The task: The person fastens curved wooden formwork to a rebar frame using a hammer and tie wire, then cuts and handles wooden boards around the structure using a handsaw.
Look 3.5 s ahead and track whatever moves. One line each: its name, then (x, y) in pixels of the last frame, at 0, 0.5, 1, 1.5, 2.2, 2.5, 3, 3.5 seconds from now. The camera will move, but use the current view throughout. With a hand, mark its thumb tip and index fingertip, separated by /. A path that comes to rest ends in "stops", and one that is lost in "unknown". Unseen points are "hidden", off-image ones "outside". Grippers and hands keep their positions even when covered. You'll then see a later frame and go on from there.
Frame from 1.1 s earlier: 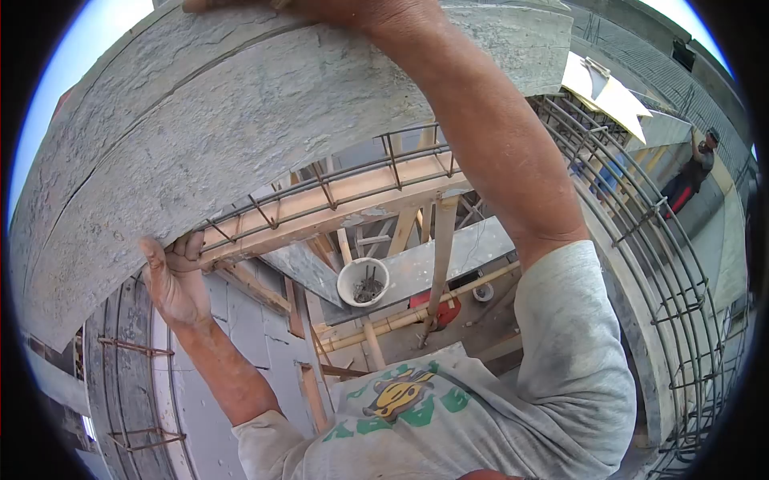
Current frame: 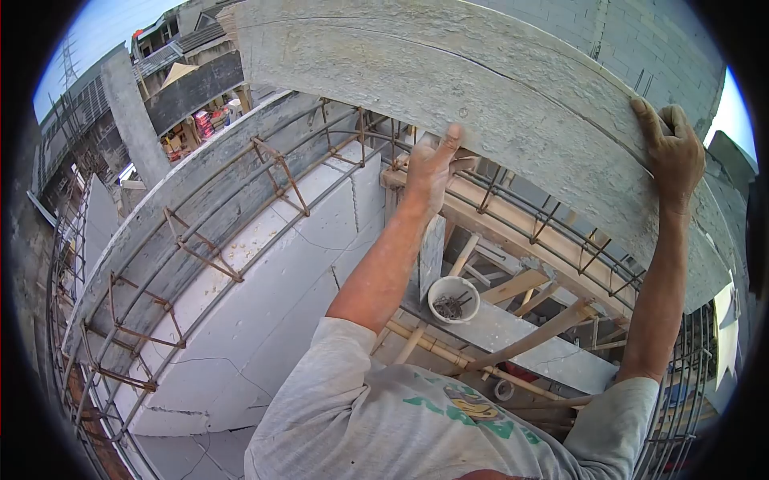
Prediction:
cement-stained wooden board with a splintered end: (505, 102) (482, 100) (482, 172) (510, 283) (477, 337) (482, 329) (415, 292) (454, 306)
left hand: (455, 126)/(461, 130) (404, 107)/(423, 96) (454, 217)/(459, 197) (467, 289)/(463, 273) (466, 313)/(465, 308) (470, 304)/(464, 296) (394, 273)/(389, 270) (440, 282)/(434, 276)
right hand: (633, 103)/(659, 129) (633, 139)/(655, 174) (552, 306)/(560, 304) (530, 313)/(522, 303) (629, 309)/(625, 312) (695, 227)/(701, 228) (693, 223)/(695, 229) (727, 192)/(736, 197)

